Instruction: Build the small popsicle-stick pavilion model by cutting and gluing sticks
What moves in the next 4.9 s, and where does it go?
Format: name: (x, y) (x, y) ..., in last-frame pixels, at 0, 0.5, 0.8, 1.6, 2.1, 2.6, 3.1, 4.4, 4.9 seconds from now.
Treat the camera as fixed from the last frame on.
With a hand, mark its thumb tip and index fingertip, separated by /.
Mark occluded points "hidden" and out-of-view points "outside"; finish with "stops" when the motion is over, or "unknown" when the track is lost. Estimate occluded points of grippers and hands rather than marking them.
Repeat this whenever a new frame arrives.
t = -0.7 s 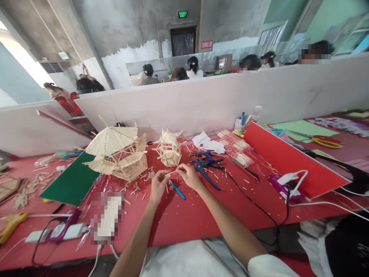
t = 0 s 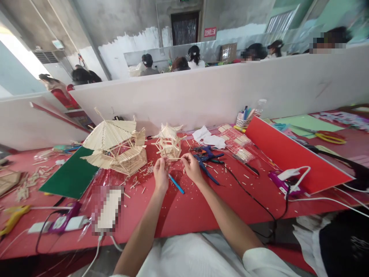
thin wooden stick: (174, 158) (184, 155) (184, 156) (177, 156) (173, 156) (173, 158) (177, 158) (179, 161) (178, 161)
left hand: (163, 159)/(166, 158) (162, 165)/(157, 173) (177, 195)/(175, 191) (164, 156)/(165, 158) (156, 170)/(159, 175) (151, 159)/(146, 168) (162, 160)/(158, 164) (163, 147)/(163, 148) (165, 147)/(165, 147)

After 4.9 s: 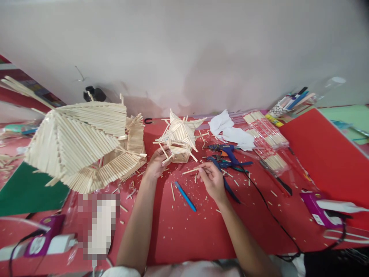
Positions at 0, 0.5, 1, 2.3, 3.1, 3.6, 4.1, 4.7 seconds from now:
thin wooden stick: (191, 172) (191, 171) (192, 171) (190, 175) (190, 176) (190, 176) (191, 177) (190, 179)
left hand: (174, 153)/(172, 149) (174, 153)/(172, 149) (173, 154)/(171, 150) (179, 149)/(179, 142) (179, 151)/(179, 147) (178, 147)/(177, 145) (176, 151)/(174, 148) (177, 147)/(175, 149)
right hand: (200, 168)/(200, 169) (200, 168)/(200, 169) (200, 169)/(200, 169) (198, 173)/(199, 173) (197, 174)/(198, 174) (198, 174)/(199, 173) (199, 175)/(199, 174) (197, 176)/(196, 177)

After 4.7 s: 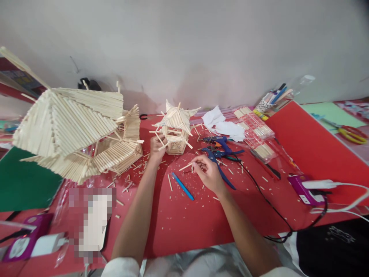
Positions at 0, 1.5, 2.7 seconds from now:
left hand: (173, 138)/(171, 140) (171, 141)/(170, 140) (168, 147)/(168, 150)

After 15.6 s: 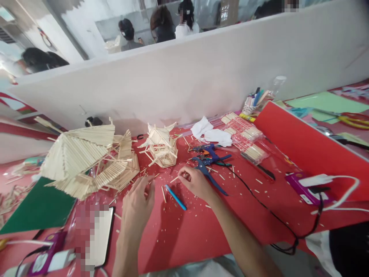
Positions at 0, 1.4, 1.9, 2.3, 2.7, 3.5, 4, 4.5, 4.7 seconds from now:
thin wooden stick: (175, 178) (174, 181) (175, 174) (174, 171) (170, 165) (164, 160) stops
left hand: (154, 182)/(155, 178) (156, 187)/(154, 192) (168, 180)/(168, 178) (171, 174)/(170, 172) (169, 166)/(173, 167) (164, 160)/(168, 160) (163, 160)/(166, 160) (164, 161)/(168, 162) (162, 162)/(166, 163)
right hand: (179, 176)/(179, 178) (179, 177)/(178, 179) (181, 172)/(183, 168) (180, 170)/(183, 170) (175, 166)/(180, 165) (166, 160)/(166, 163) stops

